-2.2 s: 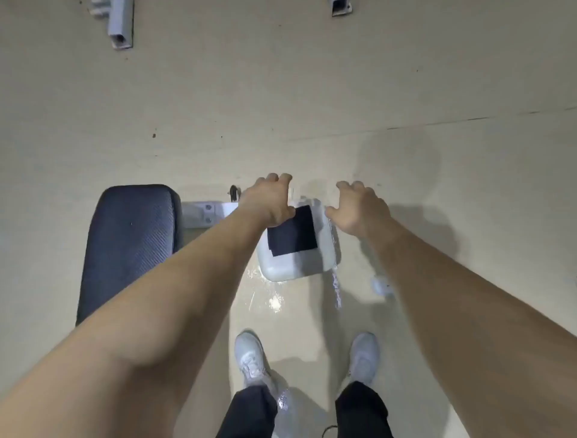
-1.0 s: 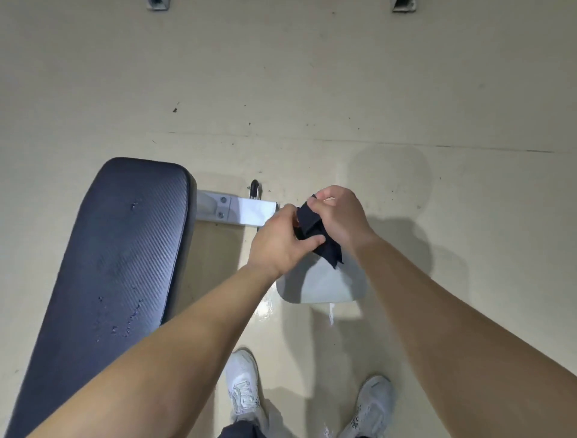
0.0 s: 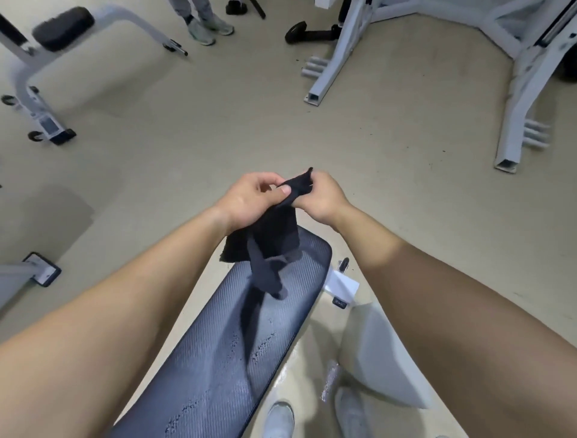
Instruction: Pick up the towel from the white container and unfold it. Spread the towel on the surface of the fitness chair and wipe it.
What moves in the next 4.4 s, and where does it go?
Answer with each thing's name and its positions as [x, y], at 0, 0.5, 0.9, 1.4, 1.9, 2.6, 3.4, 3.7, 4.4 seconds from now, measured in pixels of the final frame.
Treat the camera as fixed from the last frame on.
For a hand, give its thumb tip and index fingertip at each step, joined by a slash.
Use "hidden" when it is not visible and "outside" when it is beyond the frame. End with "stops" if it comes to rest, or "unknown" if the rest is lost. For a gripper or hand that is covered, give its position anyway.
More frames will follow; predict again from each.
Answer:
black cloth towel: [269, 230] [274, 197] [270, 276] [265, 267] [287, 245] [267, 259] [248, 342] [231, 344] [267, 270]
left hand: [290, 189]/[288, 198] [224, 231]/[234, 222] [270, 320]/[263, 303] [263, 272]/[249, 256] [283, 242]/[275, 225] [262, 260]/[255, 244] [250, 367]/[236, 348] [226, 353]/[211, 336] [256, 262]/[244, 248]
right hand: [289, 203]/[292, 195] [315, 220]/[306, 209] [321, 313]/[325, 305] [271, 271]/[271, 250] [291, 242]/[295, 223] [267, 256]/[267, 236] [258, 357]/[249, 334] [235, 345]/[225, 322] [268, 256]/[264, 236]

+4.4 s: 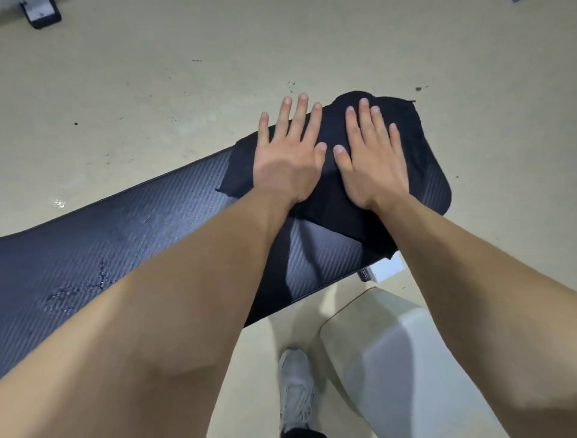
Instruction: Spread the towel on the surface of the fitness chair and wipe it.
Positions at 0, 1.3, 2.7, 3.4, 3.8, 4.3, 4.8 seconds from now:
black cloth towel: [329, 167] [3, 313] [103, 314] outside outside outside outside
left hand: [319, 144]/[311, 109] outside [100, 346]/[82, 307] outside outside outside outside
right hand: [343, 147]/[356, 110] outside/[7, 250] [126, 343]/[120, 301] outside outside outside outside

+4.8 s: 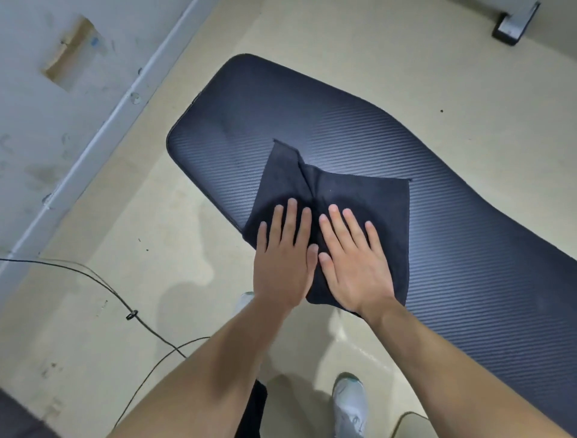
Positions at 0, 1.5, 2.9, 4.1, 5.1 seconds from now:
black cloth towel: [325, 230] [232, 107] [286, 220] [235, 99] [227, 98]
left hand: [310, 244]/[302, 211] [182, 101]/[189, 117] [265, 241]/[240, 231] [208, 65]/[223, 94] [196, 88]/[203, 113]
right hand: [327, 253]/[330, 218] [206, 97]/[208, 74] [277, 237]/[260, 211] [218, 68]/[230, 81] [209, 74]/[217, 89]

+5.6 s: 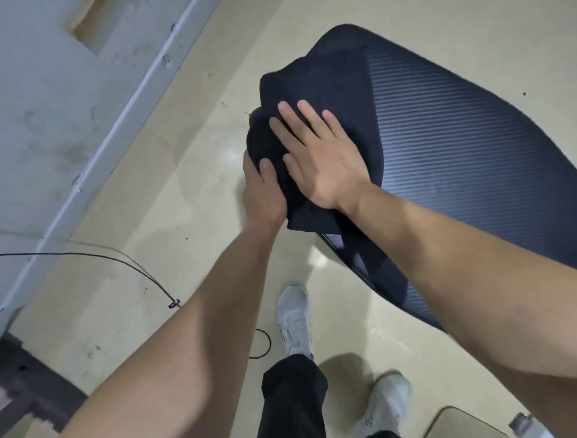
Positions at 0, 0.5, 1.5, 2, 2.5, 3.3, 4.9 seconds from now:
black cloth towel: [316, 140] [418, 277] [456, 312] [417, 283] outside outside outside
left hand: [261, 161]/[256, 143] [387, 305]/[398, 299] [398, 319]/[398, 302] [380, 309]/[392, 314] [550, 401]/[536, 385] outside outside
right hand: [291, 153]/[281, 120] [403, 301]/[391, 267] [461, 327]/[442, 298] [412, 307]/[395, 279] outside outside outside

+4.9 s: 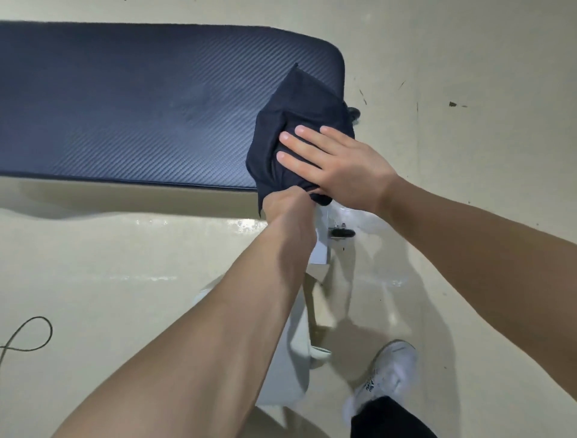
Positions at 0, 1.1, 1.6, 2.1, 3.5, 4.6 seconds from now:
black cloth towel: [299, 140] [304, 66] [301, 92] [306, 109] [169, 65] [138, 60]
left hand: [296, 197]/[300, 191] [300, 66]/[335, 28] [327, 139]/[315, 91] [316, 150]/[310, 110] [162, 46]/[127, 29] [161, 38]/[126, 46]
right hand: [316, 167]/[285, 152] [328, 52]/[321, 60] [331, 107]/[343, 94] [337, 109]/[341, 109] [141, 28]/[159, 62] [138, 39]/[145, 52]

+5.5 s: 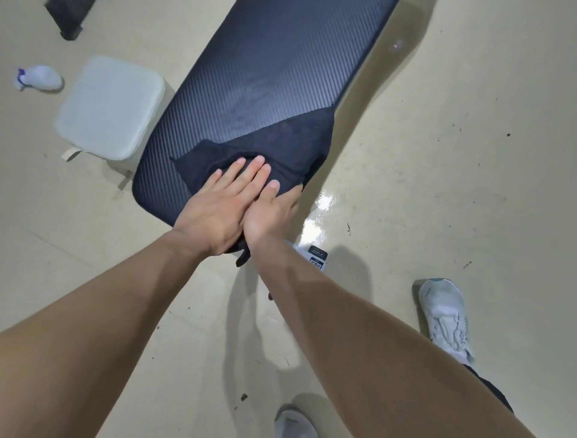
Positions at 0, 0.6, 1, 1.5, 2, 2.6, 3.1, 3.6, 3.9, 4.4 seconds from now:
black cloth towel: [261, 167] [348, 28] outside outside outside outside outside outside outside outside
left hand: [254, 211]/[262, 164] [350, 34]/outside outside outside outside outside outside outside outside outside
right hand: [279, 182]/[301, 183] [375, 20]/[365, 47] outside outside outside outside outside outside outside outside

